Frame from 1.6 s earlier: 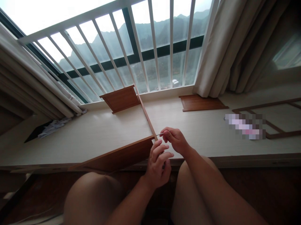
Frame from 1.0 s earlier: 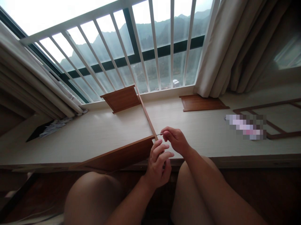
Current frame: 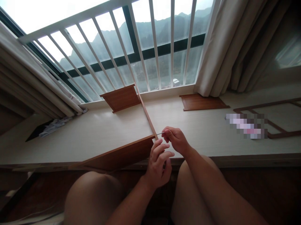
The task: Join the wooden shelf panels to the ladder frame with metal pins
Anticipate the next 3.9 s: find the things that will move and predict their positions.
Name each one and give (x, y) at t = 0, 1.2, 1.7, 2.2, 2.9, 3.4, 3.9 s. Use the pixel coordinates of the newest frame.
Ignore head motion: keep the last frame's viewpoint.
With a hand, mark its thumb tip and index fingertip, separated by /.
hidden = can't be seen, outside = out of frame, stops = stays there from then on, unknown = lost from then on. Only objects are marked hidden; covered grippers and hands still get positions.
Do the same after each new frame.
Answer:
wooden ladder frame with two attached shelf panels: (148, 117) (147, 120) (147, 122) (146, 122) (144, 122) (144, 125) (140, 126)
small metal hex key: (160, 133) (166, 127) hidden hidden hidden hidden hidden
left hand: (167, 161)/(173, 156) (159, 169)/(169, 160) unknown
right hand: (166, 130)/(164, 138) (173, 123)/(168, 129) (170, 130)/(167, 138) (162, 144)/(161, 144) (155, 152)/(154, 149) unknown

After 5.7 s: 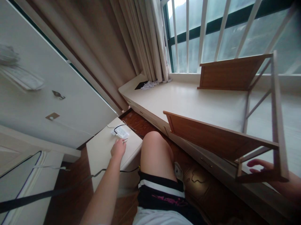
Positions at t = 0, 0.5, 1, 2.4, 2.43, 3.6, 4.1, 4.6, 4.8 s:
wooden ladder frame with two attached shelf panels: hidden hidden (261, 118) (264, 123) (264, 123) (250, 127) (244, 128) stops
small metal hex key: hidden hidden hidden (248, 190) (248, 189) (244, 175) (237, 168) stops
small metal screw pin: hidden hidden hidden (243, 183) (243, 182) (236, 171) (233, 166) stops

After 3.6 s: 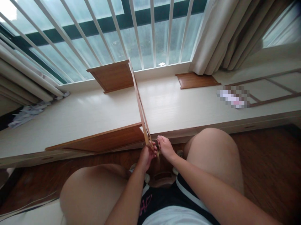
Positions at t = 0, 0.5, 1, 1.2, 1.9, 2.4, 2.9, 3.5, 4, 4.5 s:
left hand: (151, 142)/(154, 145) (150, 138)/(152, 140) (151, 139)/(150, 138) (151, 139)/(150, 138) (151, 140)/(152, 139) (151, 140)/(152, 139) (151, 141)/(152, 140) (151, 140)/(152, 140) stops
right hand: (158, 136)/(159, 144) (154, 135)/(154, 141) (154, 135)/(154, 142) (155, 136)/(155, 142) (153, 137)/(154, 144) (151, 138)/(153, 144) (151, 137)/(150, 145) (156, 138)/(155, 144) (159, 137)/(157, 142) (158, 136)/(155, 136)

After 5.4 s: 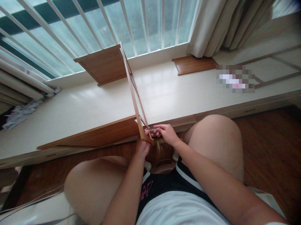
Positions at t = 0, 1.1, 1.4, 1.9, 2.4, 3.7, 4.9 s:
right hand: (156, 129)/(153, 128) (156, 129)/(155, 133) (155, 126)/(158, 135) (157, 126)/(155, 134) (157, 124)/(158, 133) stops

